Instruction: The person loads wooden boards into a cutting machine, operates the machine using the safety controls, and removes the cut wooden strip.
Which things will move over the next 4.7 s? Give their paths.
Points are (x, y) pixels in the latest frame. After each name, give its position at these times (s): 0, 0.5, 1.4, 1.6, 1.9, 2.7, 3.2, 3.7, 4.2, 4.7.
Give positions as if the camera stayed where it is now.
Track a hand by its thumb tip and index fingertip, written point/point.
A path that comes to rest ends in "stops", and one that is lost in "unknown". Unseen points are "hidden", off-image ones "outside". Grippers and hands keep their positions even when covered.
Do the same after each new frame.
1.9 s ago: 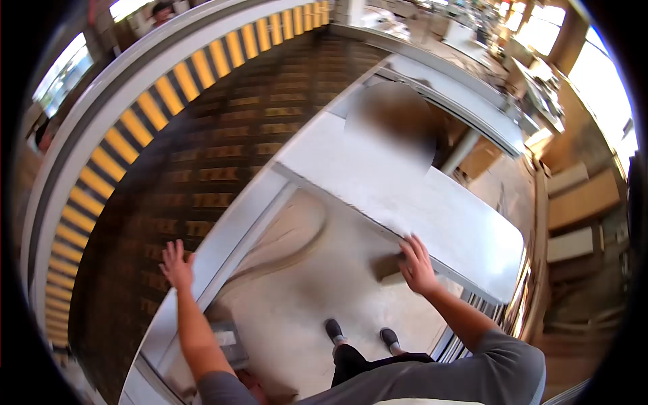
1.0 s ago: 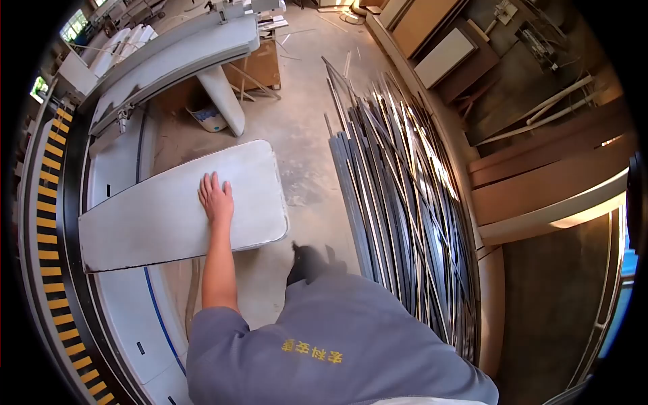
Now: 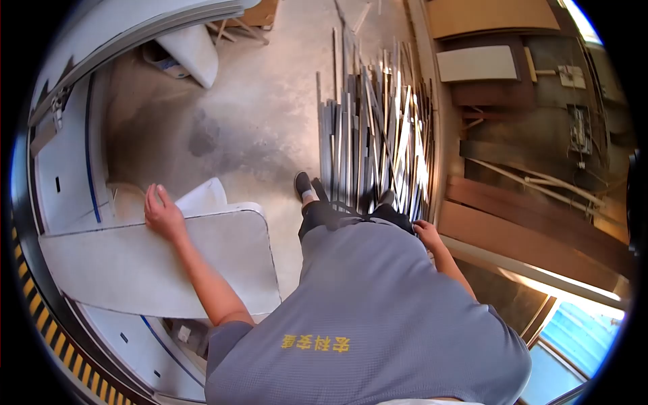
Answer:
left hand: (160, 187)/(154, 186) (155, 191)/(153, 193) (78, 229)/(70, 241) (43, 236)/(37, 245) (31, 247)/(29, 257) unknown
right hand: (415, 224)/(414, 222) (379, 135)/(379, 137) (49, 106)/(46, 112) unknown

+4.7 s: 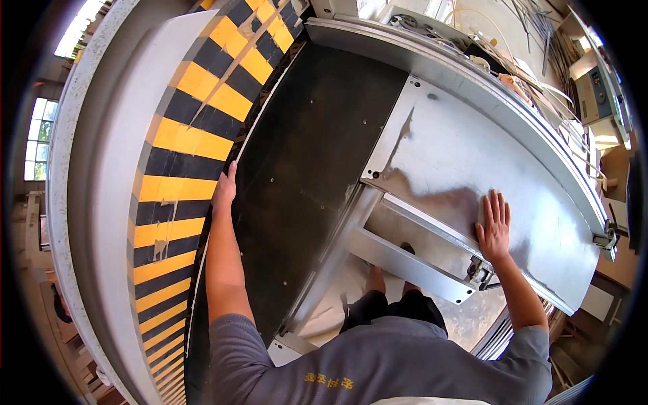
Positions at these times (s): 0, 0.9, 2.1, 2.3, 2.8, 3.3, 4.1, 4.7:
left hand: (234, 161)/(214, 161) (269, 167)/(251, 149) (367, 383)/(368, 375) (356, 380)/(356, 370) (354, 378)/(353, 368) (355, 382)/(352, 372) (359, 387)/(354, 376) (369, 399)/(365, 387)
right hand: (479, 225)/(487, 195) (480, 227)/(490, 198) (474, 297)/(471, 299) (472, 293)/(469, 294) (472, 294)/(469, 294) (433, 217)/(430, 210) (428, 218)/(425, 209) (474, 325)/(472, 331)

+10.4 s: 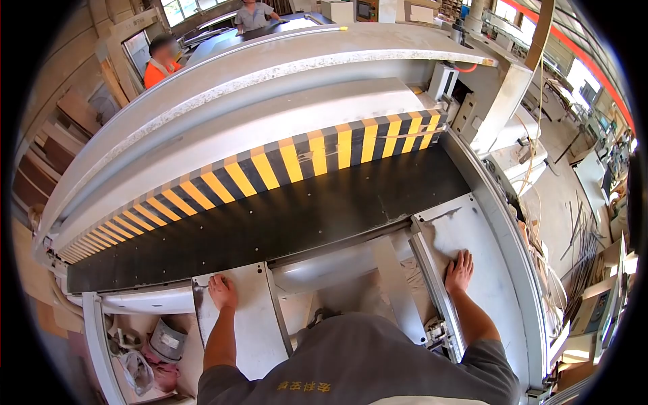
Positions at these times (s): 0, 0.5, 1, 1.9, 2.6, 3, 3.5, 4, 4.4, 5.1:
long thin dark wooden strip: hidden hidden hidden hidden (351, 177) (392, 278) (407, 246) hidden hidden hidden
left hand: (227, 280)/(223, 278) (227, 279)/(223, 278) (233, 271)/(230, 268) (335, 206)/(335, 200) (346, 190)/(337, 176) (340, 284)/(338, 277) (380, 341)/(400, 346) (350, 322)/(355, 311) (326, 318)/(328, 307) (279, 264)/(272, 248)
right hand: (452, 262)/(462, 251) (452, 262)/(462, 251) (453, 262)/(463, 251) (453, 261)/(462, 250) (452, 260)/(462, 250) (451, 265)/(458, 256) (459, 323)/(456, 321) unknown

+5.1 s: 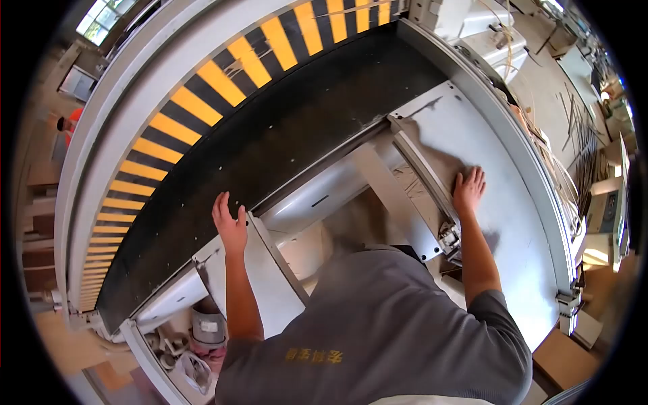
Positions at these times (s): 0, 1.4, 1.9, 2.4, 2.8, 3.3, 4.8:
dark plywood board with TRX print: hidden (204, 167) (184, 209) (182, 215) (196, 217) (175, 238) hidden
left hand: (241, 208)/(227, 193) (238, 136)/(221, 134) (179, 268)/(168, 271) (173, 240)/(162, 243) (193, 270)/(178, 271) (210, 280)/(191, 269) unknown
right hand: (460, 174)/(476, 167) (460, 175)/(473, 166) (461, 174)/(474, 165) (249, 157)/(243, 137) (249, 196)/(249, 169) (288, 201)/(295, 174) (360, 349)/(384, 345)

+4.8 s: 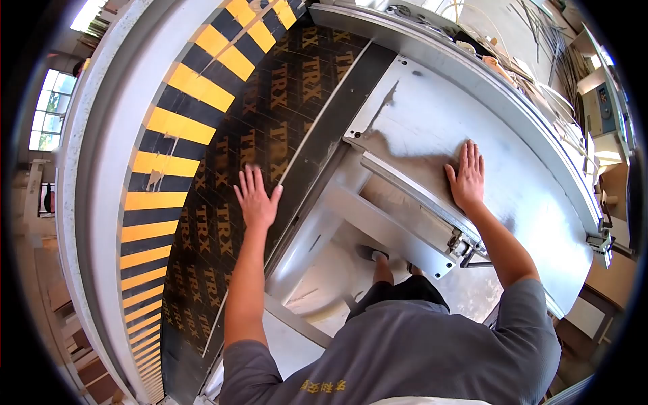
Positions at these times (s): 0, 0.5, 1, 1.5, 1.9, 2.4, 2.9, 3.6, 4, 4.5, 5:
dark plywood board with TRX print: hidden (285, 200) (278, 160) (268, 133) (245, 138) (212, 270) (212, 270) (212, 270) (212, 270) (212, 270) hidden
right hand: (449, 165)/(467, 143) (486, 247)/(507, 231) unknown

